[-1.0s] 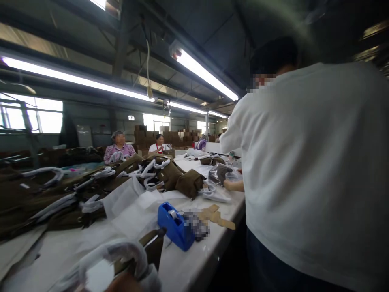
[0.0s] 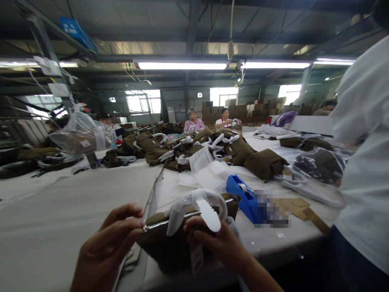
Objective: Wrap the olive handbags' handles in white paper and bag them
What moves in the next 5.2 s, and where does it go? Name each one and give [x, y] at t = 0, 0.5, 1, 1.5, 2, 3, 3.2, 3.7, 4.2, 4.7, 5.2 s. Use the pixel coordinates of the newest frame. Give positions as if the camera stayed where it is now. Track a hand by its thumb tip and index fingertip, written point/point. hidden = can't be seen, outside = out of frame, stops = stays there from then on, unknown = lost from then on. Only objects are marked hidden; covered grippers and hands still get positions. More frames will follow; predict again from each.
olive handbag with white-wrapped handles: [182, 237] [183, 232] [184, 229] [186, 229] [189, 228] [191, 229] [190, 229] [191, 230] stops
brown hang tag with white barcode label: [196, 256] [194, 250] [192, 253] [189, 252] [181, 250] [178, 249] [178, 250] [180, 250] [180, 250] [177, 231] [175, 219]
left hand: [137, 230]/[137, 230] [175, 234]/[181, 228] [179, 235]/[182, 231] [176, 232]/[181, 229] [177, 231]/[182, 228] [178, 235]/[182, 233] [178, 234]/[182, 232] [177, 235]/[182, 235] [179, 235]/[184, 236] [155, 244]/[148, 225] [157, 214]/[149, 200]
right hand: [193, 236]/[187, 226] [189, 234]/[190, 230] [190, 229]/[186, 230] [195, 224]/[192, 231] [188, 227]/[188, 225] [186, 229]/[184, 228] [185, 230]/[184, 228] [188, 232]/[183, 233] [186, 229]/[180, 233] [228, 219]/[234, 199] [205, 198]/[205, 184]

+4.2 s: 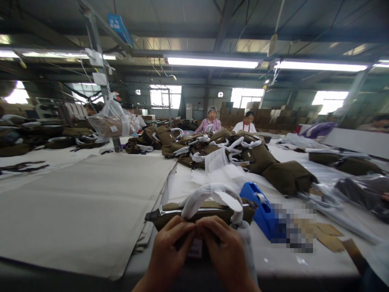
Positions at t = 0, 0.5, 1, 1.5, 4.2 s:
olive handbag with white-wrapped handles: [201, 227] [197, 228] [197, 229] [196, 232] [263, 165]
brown hang tag with white barcode label: [195, 245] [191, 226] [188, 213] hidden hidden
left hand: [195, 230]/[199, 232] [168, 232]/[161, 212] [172, 204]/[166, 189] [198, 206]/[200, 201] [203, 253]/[214, 236]
right hand: [202, 226]/[196, 229] [245, 226]/[253, 208] [221, 199]/[223, 185] [205, 204]/[205, 205] [217, 253]/[210, 240]

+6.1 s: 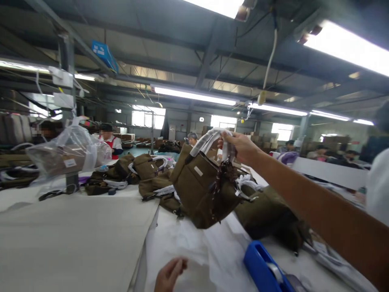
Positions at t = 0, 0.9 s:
olive handbag with white-wrapped handles: [204, 187] outside
left hand: [182, 260]/[188, 264] outside
right hand: [220, 130]/[220, 137] [241, 270]/[229, 249]

